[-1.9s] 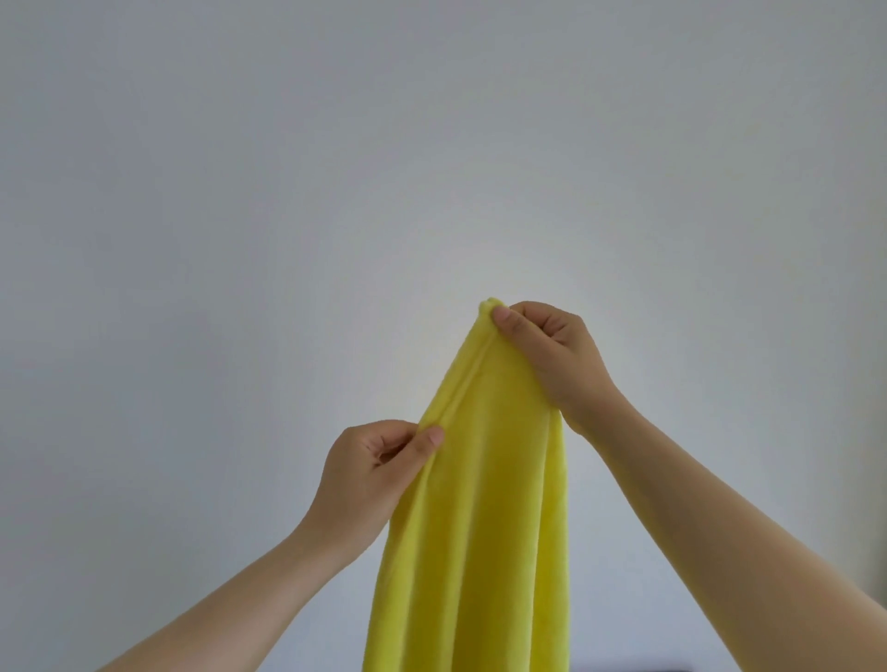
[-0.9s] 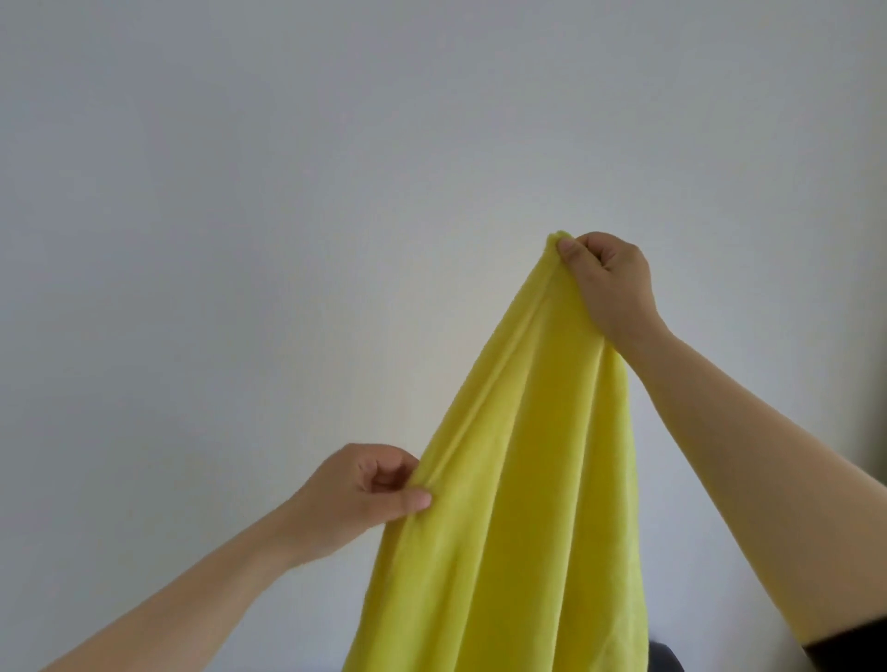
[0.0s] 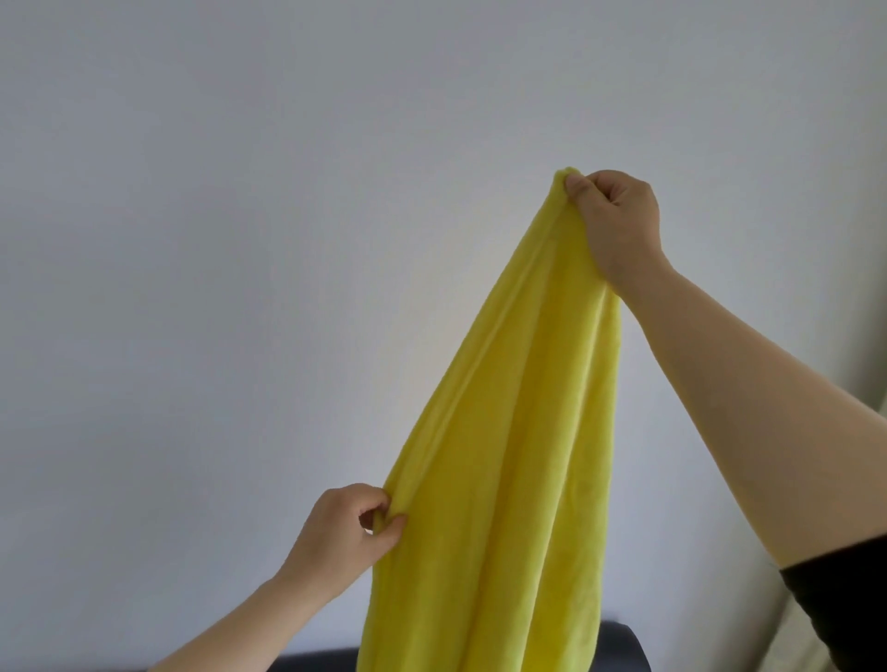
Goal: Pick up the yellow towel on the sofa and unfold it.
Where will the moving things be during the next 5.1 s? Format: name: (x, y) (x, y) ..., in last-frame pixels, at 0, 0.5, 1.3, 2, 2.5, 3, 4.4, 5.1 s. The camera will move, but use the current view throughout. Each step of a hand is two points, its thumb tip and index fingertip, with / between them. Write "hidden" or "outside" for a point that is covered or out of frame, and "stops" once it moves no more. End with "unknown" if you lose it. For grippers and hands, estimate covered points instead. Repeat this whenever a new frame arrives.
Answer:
yellow towel: (506, 457) (446, 468) (504, 533) (392, 583) (416, 526) (437, 523) (437, 552) (451, 533)
left hand: (408, 518)/(378, 535) (294, 341)/(296, 338) (368, 462)/(373, 480) (373, 465)/(373, 459) (355, 513)/(358, 510) (396, 541)/(423, 532) (419, 539)/(403, 527) (424, 610)/(378, 630)
right hand: (573, 173)/(577, 207) (626, 218)/(626, 256) (560, 273)/(578, 311) (377, 466)/(395, 477) (425, 398)/(425, 393) (428, 378)/(427, 374) (442, 392)/(447, 391) (464, 363)/(473, 367)

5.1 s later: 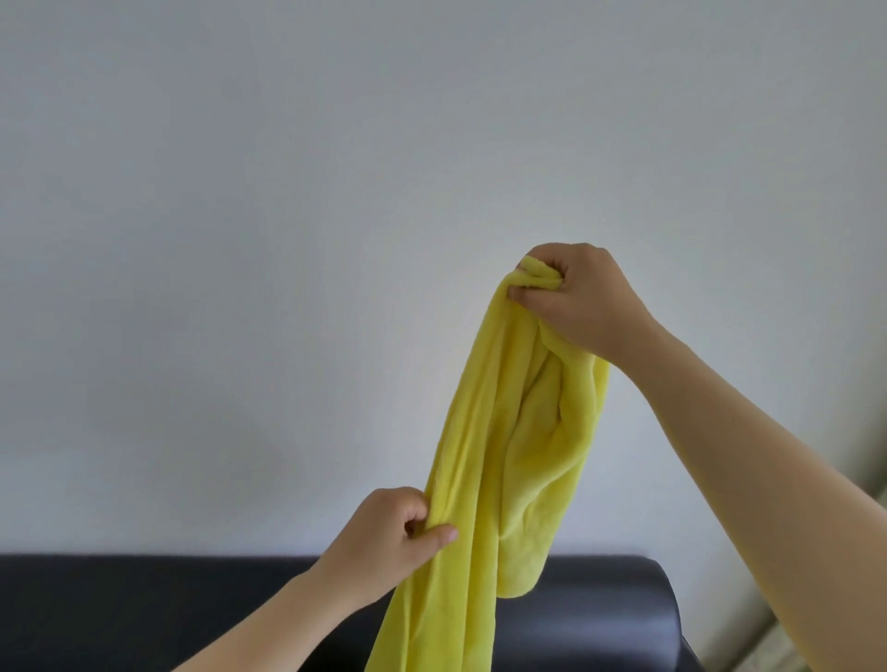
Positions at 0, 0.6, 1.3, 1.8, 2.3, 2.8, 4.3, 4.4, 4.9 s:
yellow towel: (496, 457) (520, 452) (458, 479) (410, 474) (477, 552) (411, 585) (437, 594) (441, 601) (432, 603)
left hand: (466, 527)/(420, 541) (415, 551)/(377, 580) (275, 374)/(273, 362) (283, 316)/(286, 307) (395, 426)/(395, 424) (417, 467)/(438, 470) (432, 511)/(424, 503) (438, 527)/(419, 530) (383, 518)/(381, 530)
right hand: (518, 283)/(526, 289) (578, 237)/(586, 246) (615, 325)/(625, 333) (618, 370)/(624, 382) (562, 383)/(600, 359) (432, 486)/(422, 482) (460, 444)/(452, 440) (463, 447)/(454, 444) (479, 442)/(475, 439)

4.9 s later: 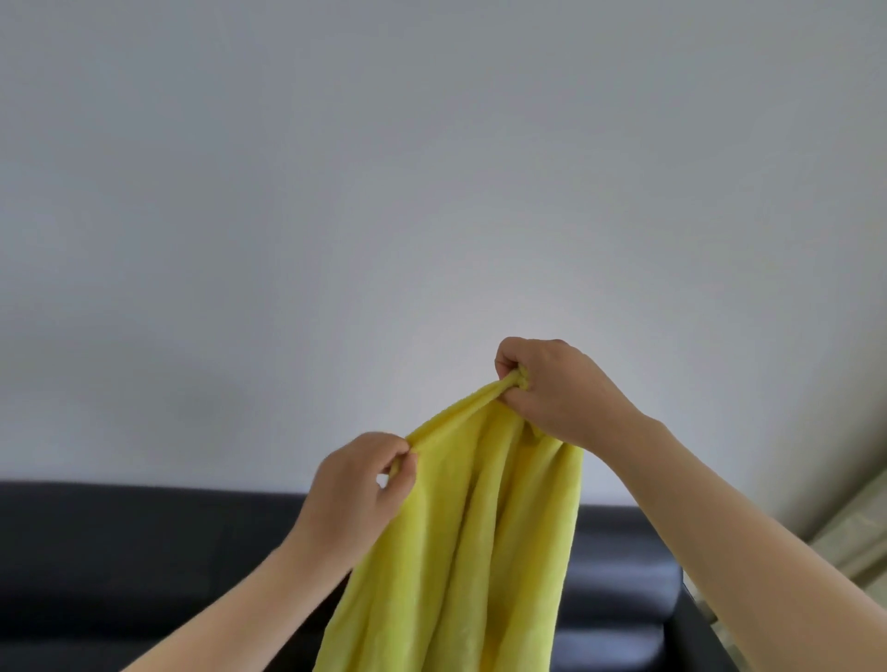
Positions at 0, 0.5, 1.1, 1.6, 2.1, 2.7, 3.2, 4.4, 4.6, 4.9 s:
yellow towel: (464, 533) (462, 545) (467, 551) (476, 564) (479, 577) (496, 520) (444, 528) (428, 526) (425, 535) (424, 541)
left hand: (416, 455)/(413, 467) (418, 497)/(407, 509) (443, 506)/(435, 466) (476, 526)/(474, 507) (477, 630)/(443, 634) (420, 598)/(380, 629) (287, 444)/(304, 431) (298, 389)/(311, 391) (322, 405)/(336, 414) (316, 395)/(327, 399)
right hand: (511, 386)/(508, 383) (502, 385)/(496, 379) (510, 382)/(500, 374) (503, 393)/(492, 385) (511, 396)/(498, 387) (587, 335)/(579, 322) (625, 405)/(625, 401) (612, 435)/(612, 432) (614, 441)/(613, 438) (616, 451)/(613, 446)

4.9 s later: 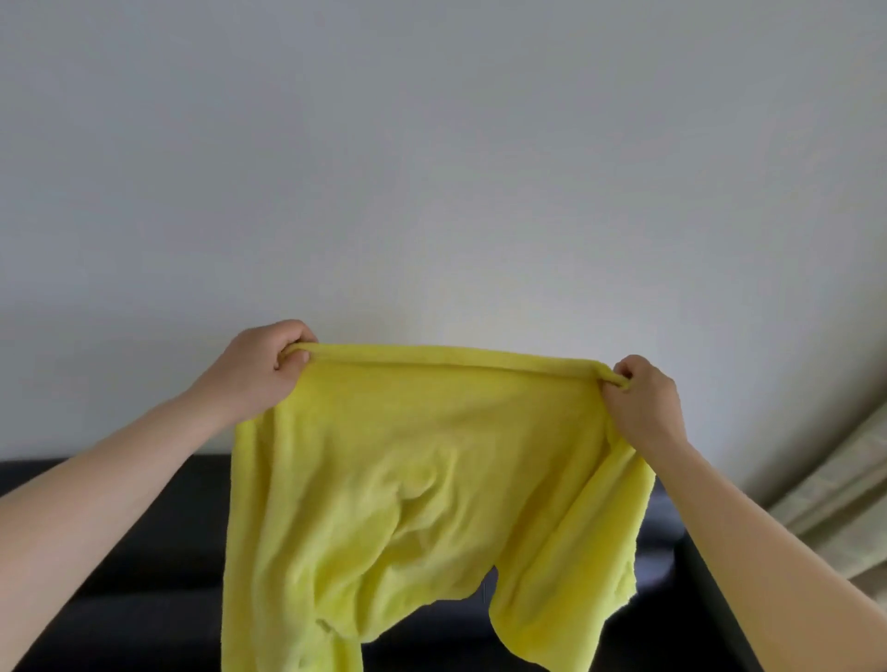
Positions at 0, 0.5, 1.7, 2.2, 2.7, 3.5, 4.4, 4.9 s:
yellow towel: (423, 485) (426, 475) (425, 542) (393, 602) (422, 586) (480, 516) (433, 484) (426, 584)
left hand: (300, 352)/(312, 355) (310, 368)/(323, 370) (401, 431)/(392, 426) (403, 486)/(399, 485) (399, 566)/(386, 558) (415, 546)/(373, 570) (312, 356)/(331, 360) (419, 457)/(443, 452)
right hand: (616, 385)/(612, 381) (635, 371)/(636, 365) (499, 420)/(517, 387) (406, 486)/(408, 510) (419, 447)/(427, 460) (540, 318)/(548, 334) (565, 379)/(574, 392) (432, 472)/(436, 426)

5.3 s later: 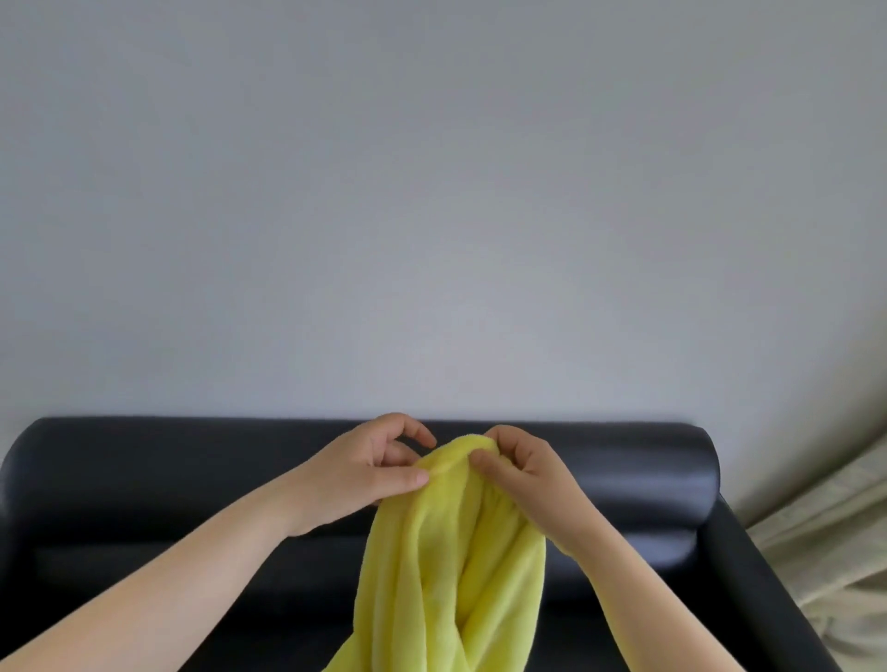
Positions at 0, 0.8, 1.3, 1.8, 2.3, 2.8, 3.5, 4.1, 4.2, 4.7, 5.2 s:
yellow towel: (448, 561) (493, 520) (486, 582) (499, 573) (523, 537) (475, 544) (471, 510) (473, 567) (459, 593) (445, 598) (454, 594)
left hand: (426, 475)/(439, 452) (483, 455)/(487, 464) (488, 486)/(488, 494) (482, 551)/(445, 571) (428, 582)/(382, 574) (351, 449)/(320, 469) (312, 399)/(310, 387) (446, 464)/(452, 469) (466, 478)/(472, 483) (352, 525)/(380, 554) (448, 536)/(445, 508)
right hand: (469, 453)/(478, 469) (503, 414)/(495, 414) (510, 445)/(501, 444) (520, 443)/(508, 441) (599, 378)/(593, 371) (617, 404)/(614, 402) (622, 426)/(627, 422) (508, 484)/(517, 434) (473, 499)/(463, 461) (479, 480)/(475, 496) (467, 464)/(456, 472)

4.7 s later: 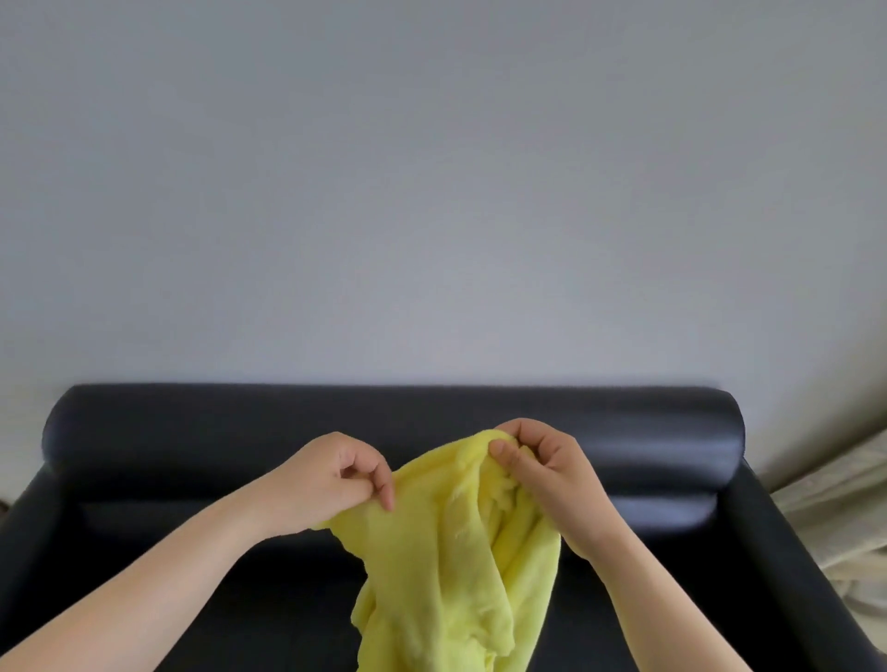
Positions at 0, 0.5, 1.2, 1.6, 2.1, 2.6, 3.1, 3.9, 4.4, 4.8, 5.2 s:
yellow towel: (455, 554) (464, 551) (490, 540) (487, 522) (513, 516) (508, 520) (506, 522) (503, 516) (480, 553) (444, 557) (444, 566)
left hand: (364, 485)/(390, 512) (456, 495)/(454, 468) (483, 543)/(449, 544) (392, 488)/(361, 491) (388, 451)/(390, 448) (401, 465)/(397, 467) (379, 458)/(324, 481) (392, 439)/(391, 427) (468, 455)/(440, 469) (462, 446)/(478, 458) (441, 461)/(463, 476)
right hand: (489, 441)/(485, 457) (477, 425)/(466, 433) (512, 411)/(503, 415) (544, 396)/(537, 406) (564, 392)/(560, 400) (581, 398)/(573, 407) (573, 413)/(566, 419) (582, 408)/(575, 414) (577, 413)/(590, 388) (488, 481)/(482, 422) (461, 483)/(465, 466)

